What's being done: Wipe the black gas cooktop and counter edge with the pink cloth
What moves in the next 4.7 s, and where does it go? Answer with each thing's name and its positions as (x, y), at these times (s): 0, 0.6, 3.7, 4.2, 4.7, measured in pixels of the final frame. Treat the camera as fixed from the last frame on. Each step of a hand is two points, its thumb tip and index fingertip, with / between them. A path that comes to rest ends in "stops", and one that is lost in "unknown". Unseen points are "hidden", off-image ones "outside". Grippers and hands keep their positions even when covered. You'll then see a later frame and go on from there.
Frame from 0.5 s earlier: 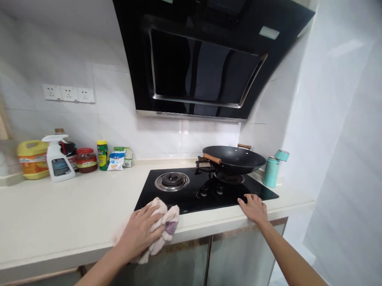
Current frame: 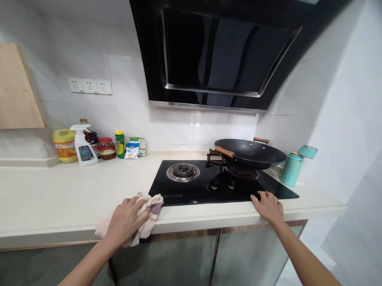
pink cloth: (136, 218) (182, 195) (147, 197) (49, 224) (140, 227)
left hand: (146, 209)/(147, 204) (195, 186)/(192, 185) (161, 189)/(160, 183) (83, 208)/(87, 199) (163, 231)/(160, 213)

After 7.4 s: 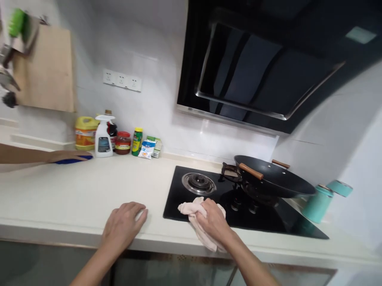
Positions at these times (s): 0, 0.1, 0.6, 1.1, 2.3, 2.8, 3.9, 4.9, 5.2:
pink cloth: (204, 221) (200, 211) (184, 196) (211, 202) (245, 196) (242, 203) (212, 205) (177, 219) (163, 225)
right hand: (199, 213)/(198, 213) (199, 197)/(197, 198) (174, 195)/(175, 190) (204, 193)/(205, 190) (245, 188)/(246, 184) (233, 191)/(235, 192) (209, 204)/(204, 198) unknown

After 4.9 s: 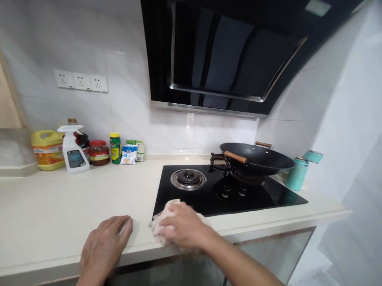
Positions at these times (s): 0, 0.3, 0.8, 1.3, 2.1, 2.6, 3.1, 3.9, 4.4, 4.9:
pink cloth: (167, 222) (152, 232) (240, 213) (274, 204) (247, 188) (242, 185) (235, 194) (262, 213) (209, 228) (256, 221)

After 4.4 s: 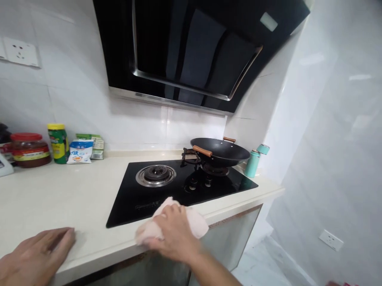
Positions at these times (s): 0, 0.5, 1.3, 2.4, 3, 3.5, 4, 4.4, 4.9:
pink cloth: (172, 224) (217, 210) (223, 216) (178, 208) (138, 230) (165, 221) (147, 234) (161, 226) (185, 212)
right hand: (145, 243)/(155, 224) (209, 199)/(210, 198) (209, 206)/(215, 206) (164, 206)/(164, 197) (128, 227)/(119, 218) (216, 192)/(211, 190) (218, 190)/(220, 188) (214, 191)/(217, 188) (214, 191)/(218, 188)

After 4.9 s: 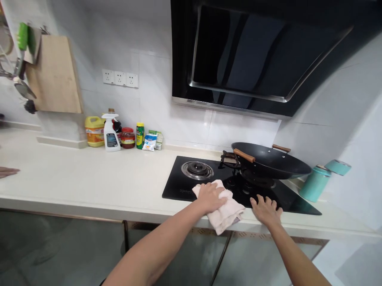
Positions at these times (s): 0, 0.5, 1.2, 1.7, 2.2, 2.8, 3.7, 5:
pink cloth: (220, 206) (184, 182) (218, 203) (211, 204) (180, 184) (229, 210) (142, 208) (162, 217)
left hand: (228, 198)/(224, 189) (190, 176)/(185, 170) (233, 202)/(222, 186) (221, 199)/(216, 190) (190, 178)/(183, 172) (246, 213)/(236, 196) (149, 202)/(148, 192) (164, 229)/(165, 209)

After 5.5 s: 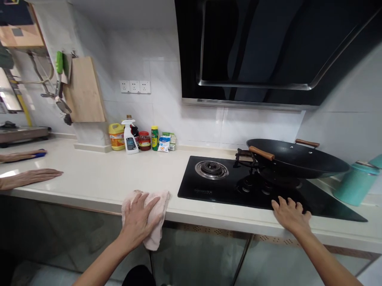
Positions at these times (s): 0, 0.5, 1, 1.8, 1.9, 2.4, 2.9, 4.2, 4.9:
pink cloth: (147, 217) (154, 190) (157, 205) (168, 178) (169, 179) (174, 204) (211, 194) (161, 206) (230, 222)
left hand: (156, 213)/(157, 199) (173, 179)/(171, 176) (173, 197)/(175, 189) (183, 168)/(182, 167) (182, 171)/(183, 169) (192, 199)/(196, 190) (231, 185)/(228, 182) (177, 197)/(174, 192) (246, 241)/(247, 216)
right hand: (275, 200)/(280, 197) (275, 200)/(280, 198) (274, 200)/(280, 197) (274, 200)/(280, 197) (274, 201)/(280, 197) (274, 201)/(278, 197) (273, 199)/(277, 197) (267, 222)/(262, 213) (268, 226)/(264, 214)

